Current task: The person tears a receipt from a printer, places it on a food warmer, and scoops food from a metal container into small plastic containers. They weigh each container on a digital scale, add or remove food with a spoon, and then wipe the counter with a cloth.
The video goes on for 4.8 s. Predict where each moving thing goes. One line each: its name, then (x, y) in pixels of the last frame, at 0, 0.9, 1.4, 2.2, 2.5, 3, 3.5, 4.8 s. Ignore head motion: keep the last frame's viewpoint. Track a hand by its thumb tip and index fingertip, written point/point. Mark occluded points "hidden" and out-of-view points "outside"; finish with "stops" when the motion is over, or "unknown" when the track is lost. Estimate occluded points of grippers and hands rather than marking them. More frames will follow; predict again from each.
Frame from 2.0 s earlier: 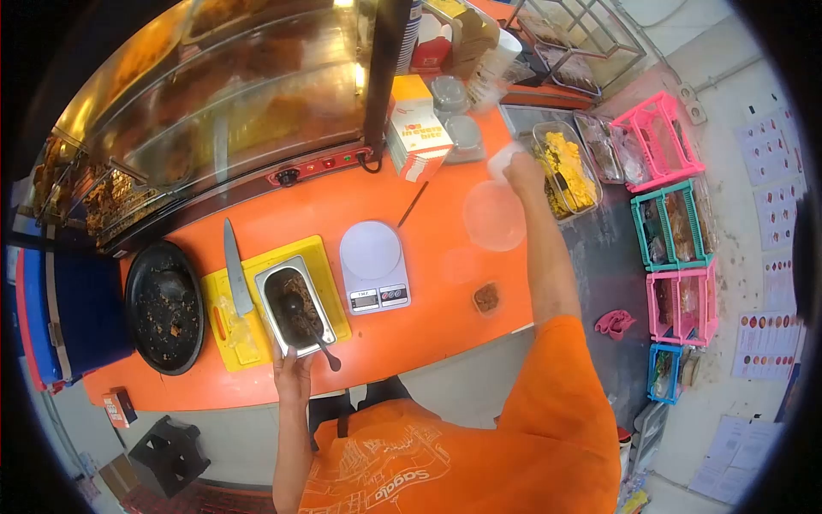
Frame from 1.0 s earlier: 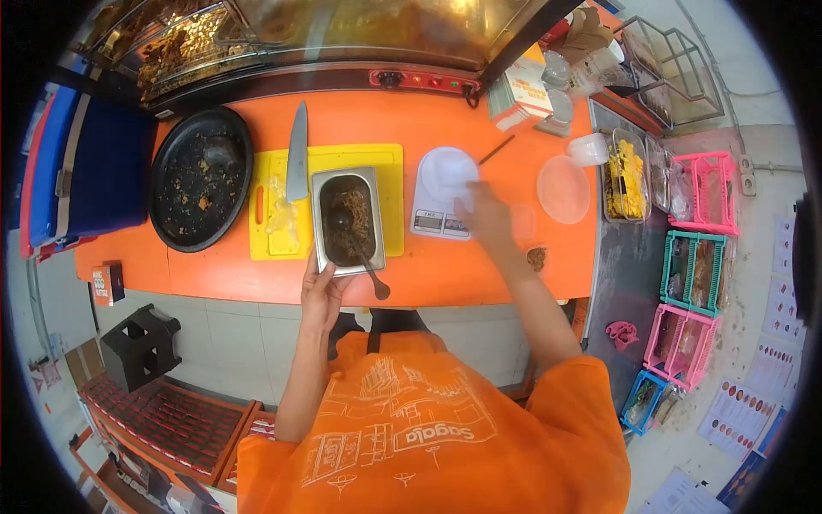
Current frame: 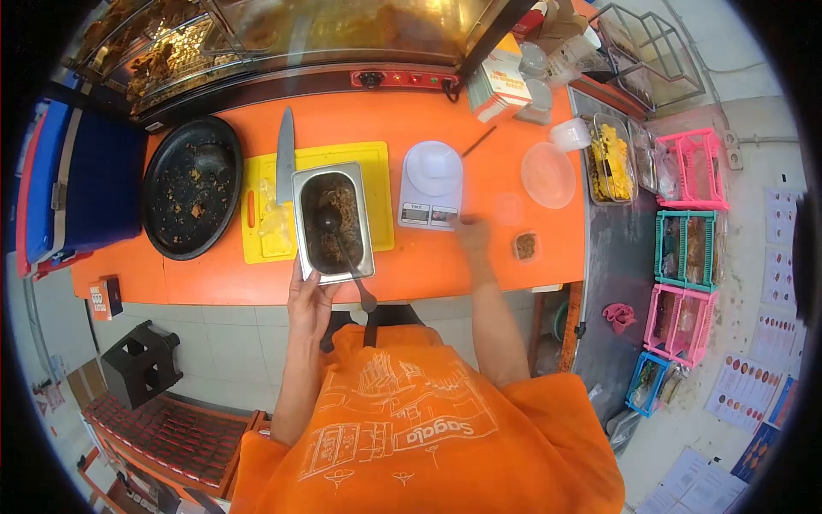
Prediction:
rectangular steel food pan: (333, 224) (360, 224) (363, 214) (374, 199) (377, 182) (361, 186) (390, 196) (387, 188)
long black spoon: (351, 266) (393, 258) (383, 252) (434, 224) (464, 197) (470, 180) (421, 196) (439, 198)
left hand: (318, 268)/(312, 243) (340, 272)/(333, 239) (347, 269)/(334, 235) (357, 248)/(346, 216) (362, 227)/(351, 198) (347, 230)/(335, 206) (378, 248)/(365, 219) (371, 229)/(362, 202)
right hand: (450, 220)/(459, 224) (405, 268)/(396, 255) (403, 263)/(398, 247) (472, 226)/(461, 222) (506, 208)/(493, 202) (474, 198)/(469, 189) (427, 190)/(416, 191) (466, 196)/(454, 197)

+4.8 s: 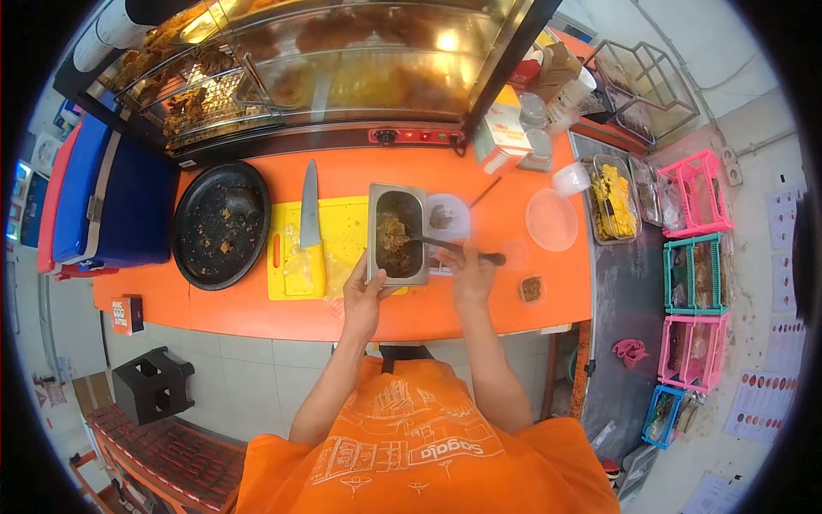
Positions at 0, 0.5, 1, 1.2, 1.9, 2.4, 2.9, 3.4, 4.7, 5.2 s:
rectangular steel food pan: (398, 235) (398, 216) (379, 225) (376, 229) (387, 240) (386, 240) (401, 226) (401, 223) (388, 242) (414, 247)
long black spoon: (444, 244) (487, 222) (474, 225) (490, 224) (421, 258) (419, 263) (468, 231) (470, 230) (402, 300) (413, 250)
left hand: (384, 271)/(376, 247) (386, 248)/(379, 227) (367, 258)/(359, 239) (363, 265)/(354, 245) (374, 280)/(363, 256) (372, 276)/(363, 255) (395, 254)/(388, 237) (399, 253)/(388, 235) (373, 279)/(363, 257) (398, 296)/(391, 270)
right hand: (468, 242)/(458, 243) (515, 226)/(504, 224) (481, 227)/(476, 226) (496, 227)/(490, 224) (428, 261)/(424, 256) (423, 270)/(421, 262) (477, 231)/(474, 229) (487, 230)/(480, 231) (411, 310)/(405, 301) (410, 271)/(409, 259)

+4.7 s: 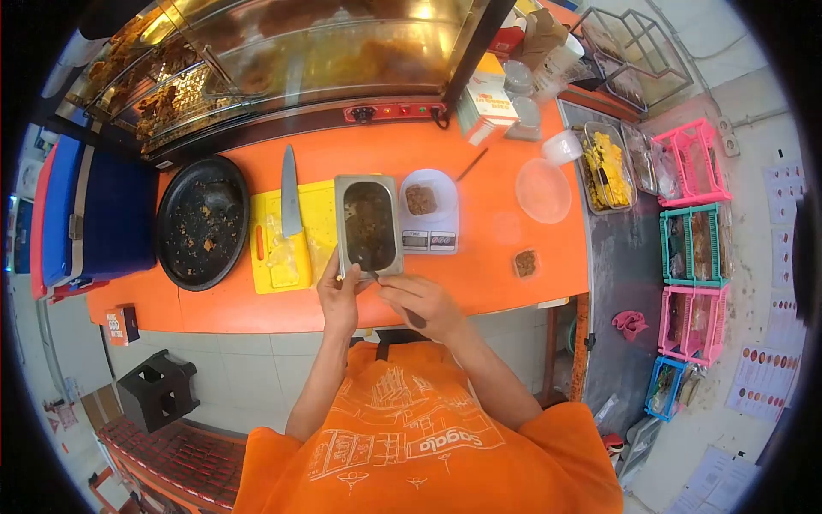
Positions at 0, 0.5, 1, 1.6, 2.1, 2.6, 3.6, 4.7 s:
rectangular steel food pan: (369, 226) (396, 230) (389, 228) (367, 217) (355, 225) (323, 251) (349, 241) (339, 227)
long black spoon: (387, 288) (394, 233) (440, 235) (458, 219) (352, 250) (318, 275) (339, 267) (331, 252)
small clear plastic container: (420, 199) (420, 199) (420, 199) (420, 199) (420, 199) (421, 200) (547, 258) (547, 258)
left hand: (355, 266)/(343, 244) (382, 283)/(373, 257) (374, 272)/(364, 249) (358, 251)/(347, 231) (338, 266)/(333, 249) (307, 292)/(302, 273) (327, 279)/(320, 255) (321, 261)/(311, 245)
right hand: (397, 298)/(389, 289) (393, 256)/(390, 243) (462, 233)/(450, 233) (467, 225)/(461, 222) (374, 287)/(356, 267) (433, 225)/(420, 181) (581, 206)/(591, 206) (576, 139)/(594, 126)

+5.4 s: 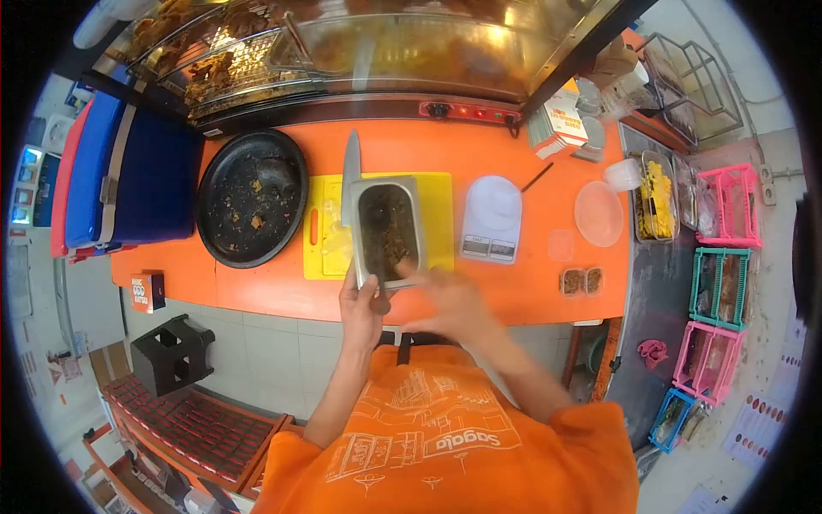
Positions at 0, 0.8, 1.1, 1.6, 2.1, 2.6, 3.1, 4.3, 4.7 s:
rectangular steel food pan: (388, 231) (396, 256) (395, 250) (394, 235) (427, 219) (431, 212) (429, 216) (431, 228) (428, 231)
long black spoon: (380, 263) (411, 273) (398, 316) (423, 293) (483, 259) (552, 232) (534, 222) (442, 279) (478, 262)
left hand: (378, 283)/(368, 258) (363, 298)/(360, 263) (372, 302)/(364, 270) (384, 290)/(371, 261) (410, 263)/(400, 235) (418, 248)/(406, 224) (412, 253)/(401, 229) (405, 273)/(402, 243) (403, 273)/(398, 245)
right hand: (411, 316)/(421, 256) (438, 294)/(423, 274) (410, 334)/(398, 322) (442, 290)/(426, 288) (526, 267)/(510, 263) (582, 246)/(567, 239) (542, 228)/(536, 225) (447, 282)/(442, 278) (515, 264)/(496, 265)

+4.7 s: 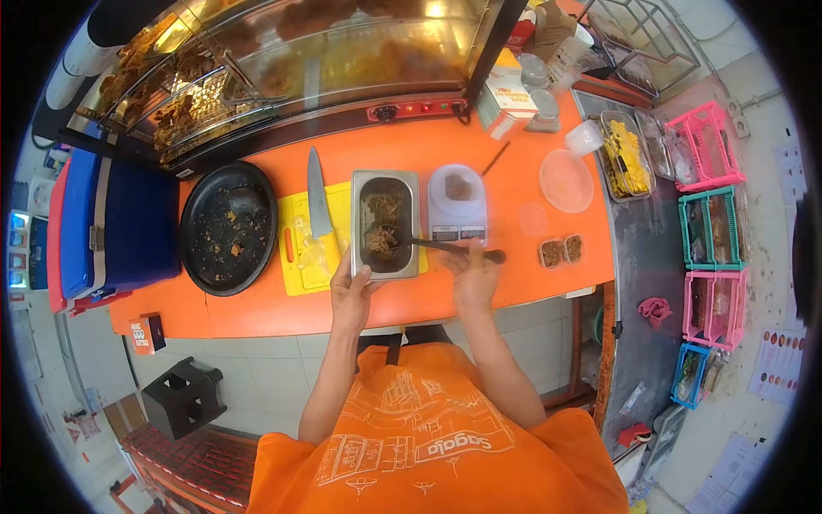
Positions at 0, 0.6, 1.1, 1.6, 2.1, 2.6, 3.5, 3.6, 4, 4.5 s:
rectangular steel food pan: (385, 225) (408, 200) (399, 209) (396, 213) (399, 213) (388, 223) (415, 223) (415, 222) (402, 217) (371, 263)
long black spoon: (439, 245) (487, 207) (500, 192) (498, 195) (509, 196) (379, 263) (397, 266) (397, 267) (406, 267) (401, 308)
small clear plastic container: (457, 188) (457, 188) (457, 188) (457, 188) (457, 188) (456, 186) (570, 276) stops
left hand: (368, 269)/(360, 244) (391, 236)/(384, 212) (385, 240)/(378, 218) (382, 246)/(374, 224) (385, 246)/(377, 224) (372, 258)/(366, 239) (391, 257)/(387, 238) (392, 257)/(385, 238) (387, 268)/(374, 245) (361, 303)/(345, 281)
right hand: (476, 241)/(459, 245) (523, 207)/(505, 207) (535, 195)/(523, 195) (515, 199)/(508, 196) (543, 207)/(524, 205) (454, 228)/(456, 181) (568, 276)/(591, 271) (562, 269)/(594, 263) (457, 269)/(464, 233) (580, 139)/(604, 126)

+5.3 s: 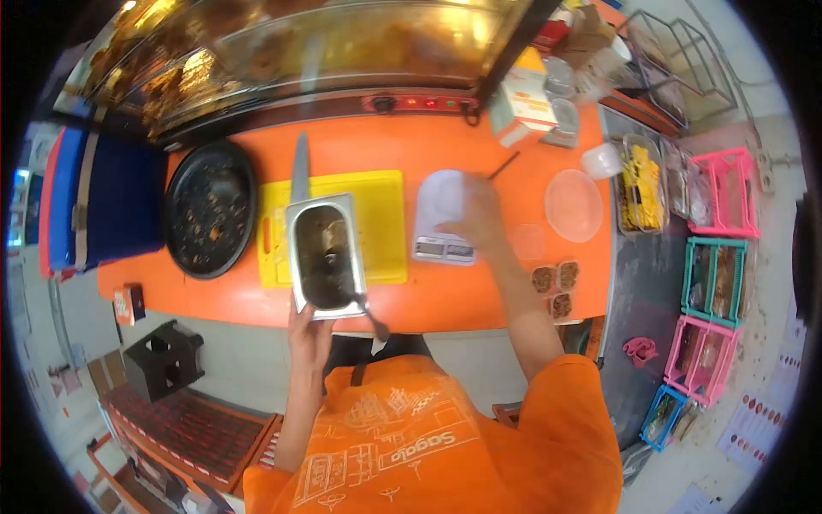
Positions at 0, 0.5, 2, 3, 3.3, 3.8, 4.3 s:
rectangular steel food pan: (325, 257) (333, 255) (365, 207) (370, 228) (371, 242) (383, 211) (369, 215)
long black spoon: (356, 301) (348, 281) (495, 240) (383, 287) (406, 287) (486, 245) (477, 239)
left hand: (315, 311)/(306, 283) (315, 308)/(308, 273) (348, 250)/(345, 222) (350, 279)/(345, 247) (353, 289)/(349, 259) (367, 251)/(361, 222) (348, 256)/(340, 228)
right hand: (439, 234)/(455, 180) (340, 287)/(336, 268) (508, 251)/(501, 241) (384, 292)/(378, 282) (411, 285)/(403, 278) (501, 256)/(493, 251) (476, 249)/(474, 240)

